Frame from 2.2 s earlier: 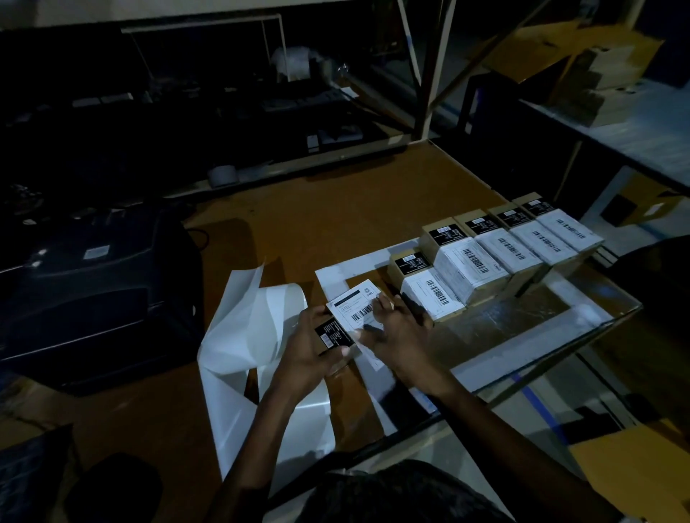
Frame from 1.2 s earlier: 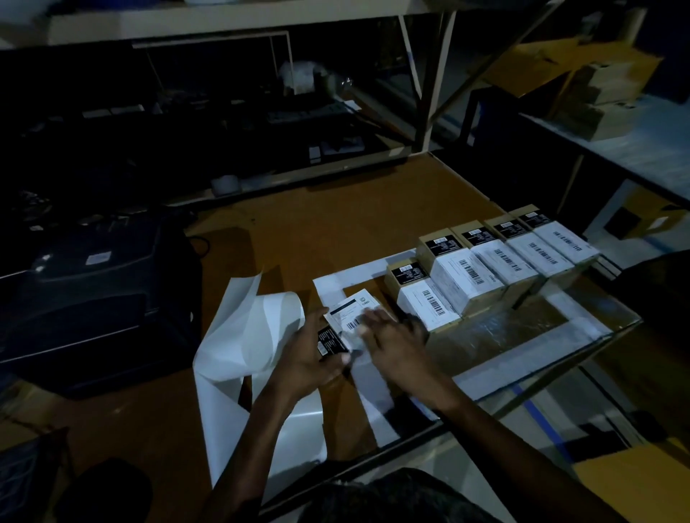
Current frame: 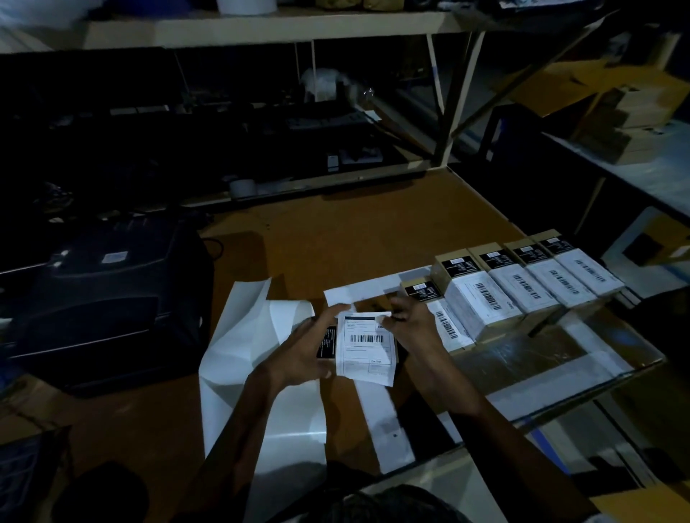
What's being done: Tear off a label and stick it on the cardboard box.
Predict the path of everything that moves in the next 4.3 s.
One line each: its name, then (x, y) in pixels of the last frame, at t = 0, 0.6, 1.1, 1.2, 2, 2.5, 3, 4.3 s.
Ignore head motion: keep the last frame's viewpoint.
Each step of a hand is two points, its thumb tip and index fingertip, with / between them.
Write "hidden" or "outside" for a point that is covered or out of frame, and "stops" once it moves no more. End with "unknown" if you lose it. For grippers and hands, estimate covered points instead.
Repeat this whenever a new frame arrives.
small cardboard box with white barcode label: (357, 341) (357, 345) (357, 348) (358, 348) (356, 346) (358, 324) stops
left hand: (332, 373)/(346, 308) (332, 375)/(351, 326) (335, 376)/(344, 334) (335, 373)/(344, 331) (334, 366)/(345, 329) (346, 332)/(350, 305) (347, 343)/(352, 302) (344, 343)/(344, 342)
right hand: (376, 320)/(383, 304) (371, 329)/(361, 325) (383, 328)/(382, 331) (390, 325)/(390, 326) (402, 328)/(398, 317) (404, 325)/(394, 303) (396, 334)/(377, 300) (390, 334)/(371, 302)

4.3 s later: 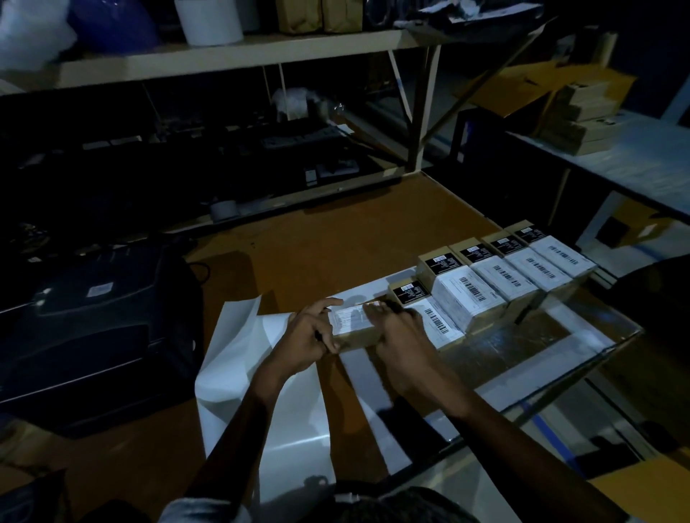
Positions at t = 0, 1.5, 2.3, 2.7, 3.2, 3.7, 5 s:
small cardboard box with white barcode label: (351, 325) (337, 328) (342, 327) (347, 322) (348, 321) (360, 342) (368, 364)
left hand: (340, 350)/(339, 348) (347, 345)/(323, 314) (351, 345)/(325, 312) (352, 347)/(325, 315) (358, 347)/(327, 317) (347, 358)/(346, 316) (372, 392)/(375, 337)
right hand: (383, 335)/(362, 307) (346, 329)/(346, 311) (357, 315)/(361, 306) (361, 331)/(367, 319) (362, 341)/(376, 328) (373, 344)/(382, 313) (382, 393)/(394, 349)

